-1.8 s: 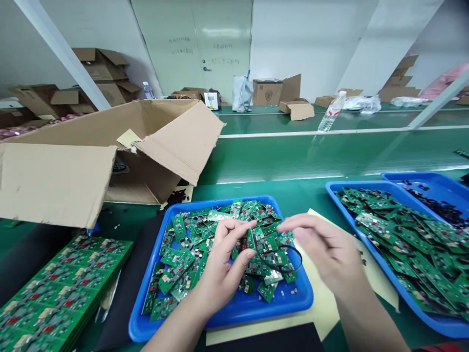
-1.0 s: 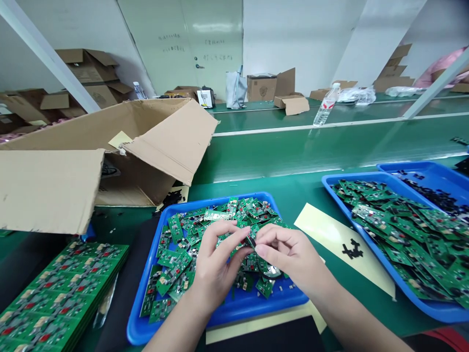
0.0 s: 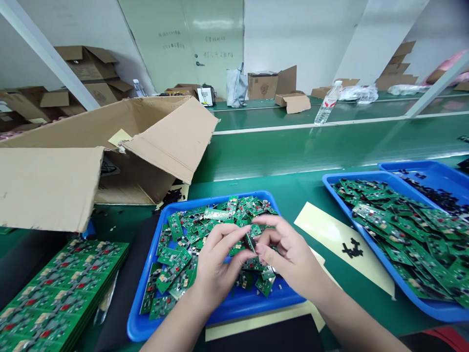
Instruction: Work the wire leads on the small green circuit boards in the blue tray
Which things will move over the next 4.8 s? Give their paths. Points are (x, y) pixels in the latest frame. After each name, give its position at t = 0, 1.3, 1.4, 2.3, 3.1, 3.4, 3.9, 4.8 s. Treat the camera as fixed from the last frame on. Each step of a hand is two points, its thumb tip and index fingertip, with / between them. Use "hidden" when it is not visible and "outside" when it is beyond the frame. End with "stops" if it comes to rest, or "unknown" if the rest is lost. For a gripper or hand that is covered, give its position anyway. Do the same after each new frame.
thin black strip: hidden (286, 248) (286, 248) (258, 241) (284, 237) (274, 239) (283, 232) (305, 216)
small green circuit board: (251, 242) (253, 260) (251, 261) (248, 265) (244, 261) (243, 264) (251, 267) (282, 226)
left hand: (252, 251)/(255, 228) (254, 252)/(264, 243) (256, 252)/(263, 246) (255, 250)/(257, 246) (249, 244)/(258, 243) (252, 245)/(260, 250) (260, 251)/(262, 268) (246, 246)/(255, 227)
right hand: (257, 244)/(254, 229) (268, 236)/(262, 243) (268, 236)/(263, 244) (261, 242)/(257, 241) (267, 237)/(266, 211) (269, 241)/(261, 239) (273, 236)/(261, 248) (342, 240)/(354, 218)

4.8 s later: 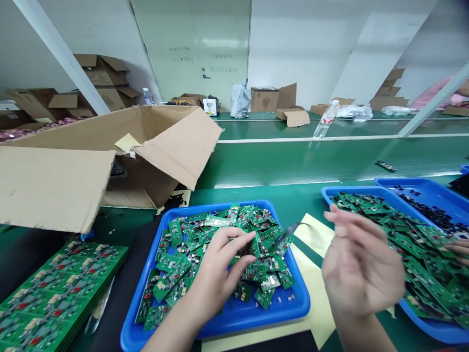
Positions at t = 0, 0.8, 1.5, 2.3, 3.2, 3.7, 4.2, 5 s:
thin black strip: (308, 226) (279, 297) (262, 255) (269, 266) (266, 259) (275, 244) (344, 221) (328, 223)
small green circuit board: (286, 235) (255, 255) (258, 253) (252, 258) (254, 259) (246, 252) (319, 216) hidden
left hand: (248, 254)/(258, 235) (249, 257)/(258, 242) (256, 268)/(258, 240) (249, 257)/(257, 250) (252, 256)/(260, 254) (237, 246)/(243, 244) (236, 238)/(239, 224) (250, 214)/(245, 212)
right hand: (343, 251)/(354, 229) (264, 267)/(250, 250) (264, 259)/(262, 258) (259, 255)/(256, 265) (261, 251)/(262, 265) (257, 256)/(261, 243) (326, 223)/(333, 216) (343, 194)/(306, 202)

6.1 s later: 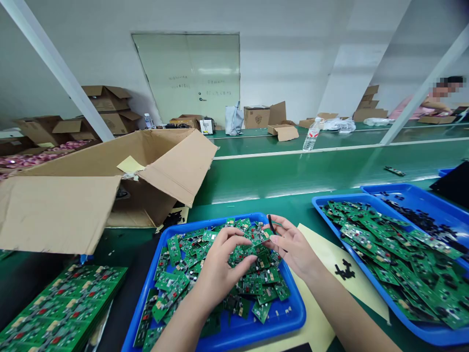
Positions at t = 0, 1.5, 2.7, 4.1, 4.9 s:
thin black strip: (272, 226) (274, 238) (275, 258) (268, 254) (271, 257)
small green circuit board: (254, 239) (255, 239) (247, 261) (244, 257) (246, 263)
left hand: (250, 254)/(251, 247) (248, 251)/(241, 228) (252, 252)/(258, 264) (257, 256)/(254, 262) (248, 250)/(258, 248)
right hand: (269, 236)/(269, 219) (266, 237)/(270, 224) (262, 255)/(252, 250) (266, 250)/(256, 238) (265, 253)/(261, 259)

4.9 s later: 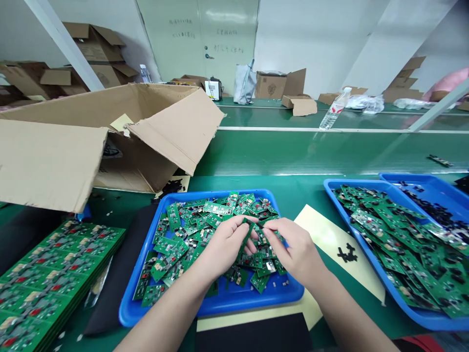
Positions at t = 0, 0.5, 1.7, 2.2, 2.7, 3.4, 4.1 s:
thin black strip: (276, 235) (272, 238) (259, 231) (272, 224) (285, 244) (279, 237) (278, 238)
small green circuit board: (247, 238) (248, 242) (256, 242) (257, 227) (260, 228) (263, 232) (268, 243)
left hand: (251, 225)/(261, 224) (253, 230)/(267, 225) (261, 230)/(259, 254) (260, 234)/(268, 215) (255, 230)/(261, 213) (257, 232)/(268, 220) (266, 243)/(278, 225)

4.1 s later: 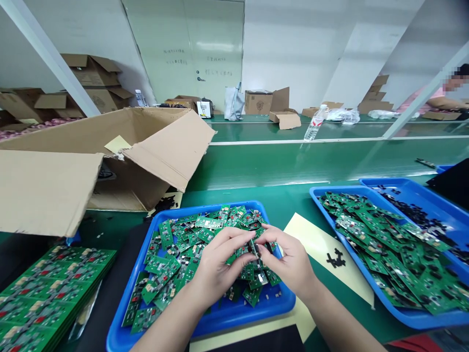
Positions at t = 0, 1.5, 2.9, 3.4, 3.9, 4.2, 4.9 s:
thin black strip: (265, 248) (259, 249) hidden hidden (277, 252) (273, 250) (268, 250)
left hand: (254, 255)/(262, 236) (257, 250)/(255, 275) (245, 251)/(260, 238) (249, 254)/(257, 239) (256, 264)/(270, 235) (254, 254)/(267, 231) (256, 257)/(258, 238)
right hand: (261, 245)/(257, 252) (266, 240)/(258, 247) (260, 257)/(266, 266) (257, 256)/(264, 268) (260, 251)/(268, 261) (257, 249)/(264, 259) (258, 252)/(266, 265)

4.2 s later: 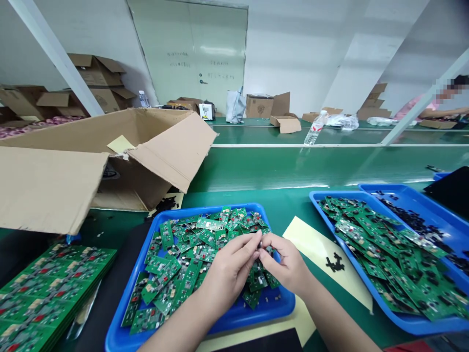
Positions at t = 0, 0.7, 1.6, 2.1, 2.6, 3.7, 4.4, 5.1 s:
thin black strip: (274, 252) (270, 252) (286, 230) (257, 220) (271, 206) (280, 245) (266, 233) (263, 232)
small green circuit board: (259, 249) (256, 250) (237, 241) (239, 250) (235, 232) (240, 248) stops
left hand: (255, 255)/(269, 233) (258, 258)/(260, 240) (226, 221)/(233, 212) (234, 225)/(236, 219) (238, 228)/(238, 213) (248, 244)/(253, 243) (234, 251)/(234, 245) (240, 247)/(253, 246)
right hand: (259, 250)/(265, 261) (260, 254)/(268, 266) (288, 223)/(279, 225) (253, 259)/(255, 217) (267, 239)/(274, 205) (288, 253)/(280, 244) (262, 235)/(255, 225) (263, 242)/(255, 222)

